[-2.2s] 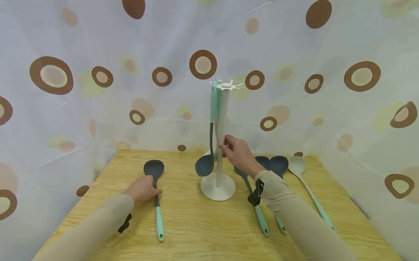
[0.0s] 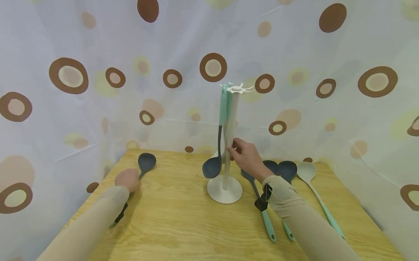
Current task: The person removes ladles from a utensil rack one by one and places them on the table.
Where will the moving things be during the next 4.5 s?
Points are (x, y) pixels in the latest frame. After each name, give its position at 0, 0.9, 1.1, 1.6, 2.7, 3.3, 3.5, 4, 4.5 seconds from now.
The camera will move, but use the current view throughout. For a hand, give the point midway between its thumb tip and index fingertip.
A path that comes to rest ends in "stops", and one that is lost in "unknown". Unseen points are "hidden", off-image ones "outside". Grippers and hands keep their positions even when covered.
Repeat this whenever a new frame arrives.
dark ladle with mint handle: (219, 135) (219, 135) (219, 135) (219, 135) (211, 135) (197, 157) (189, 164) (180, 176) (176, 182)
left hand: (143, 180) (163, 175) (180, 170) (222, 143) (218, 141) (207, 158) (200, 164) (189, 175) (183, 179)

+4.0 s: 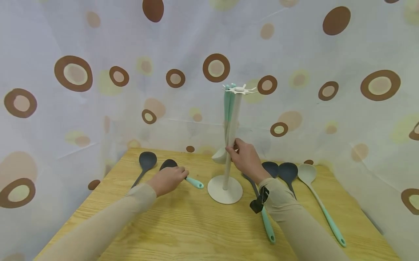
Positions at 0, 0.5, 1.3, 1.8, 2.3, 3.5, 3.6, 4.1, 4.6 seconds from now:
dark ladle with mint handle: (181, 175) (177, 181) (164, 187) (163, 187) (158, 187) (156, 186) (156, 186) (165, 159) (165, 159)
left hand: (190, 175) (184, 178) (175, 180) (174, 181) (171, 180) (167, 179) (167, 178) (181, 172) (207, 154)

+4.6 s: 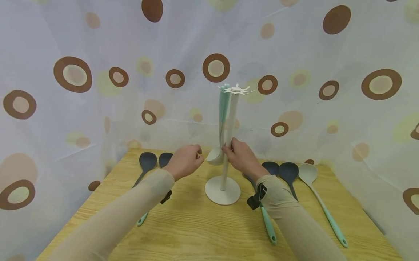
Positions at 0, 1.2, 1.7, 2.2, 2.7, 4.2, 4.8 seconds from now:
white ladle with mint handle: (220, 129) (216, 132) (218, 133) (207, 132) (196, 151) (183, 186) (180, 188)
left hand: (207, 155) (220, 138) (222, 139) (214, 139) (203, 154) (191, 180) (188, 181)

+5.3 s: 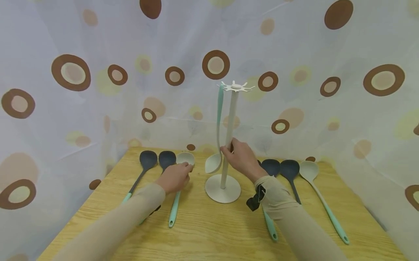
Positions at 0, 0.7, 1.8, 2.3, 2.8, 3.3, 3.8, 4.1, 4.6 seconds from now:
white ladle with mint handle: (218, 132) (218, 132) (218, 130) (210, 137) (207, 161) (210, 171) (206, 184) (202, 188) (199, 189)
left hand: (196, 172) (218, 143) (225, 134) (218, 140) (215, 162) (216, 171) (213, 180) (210, 183) (207, 184)

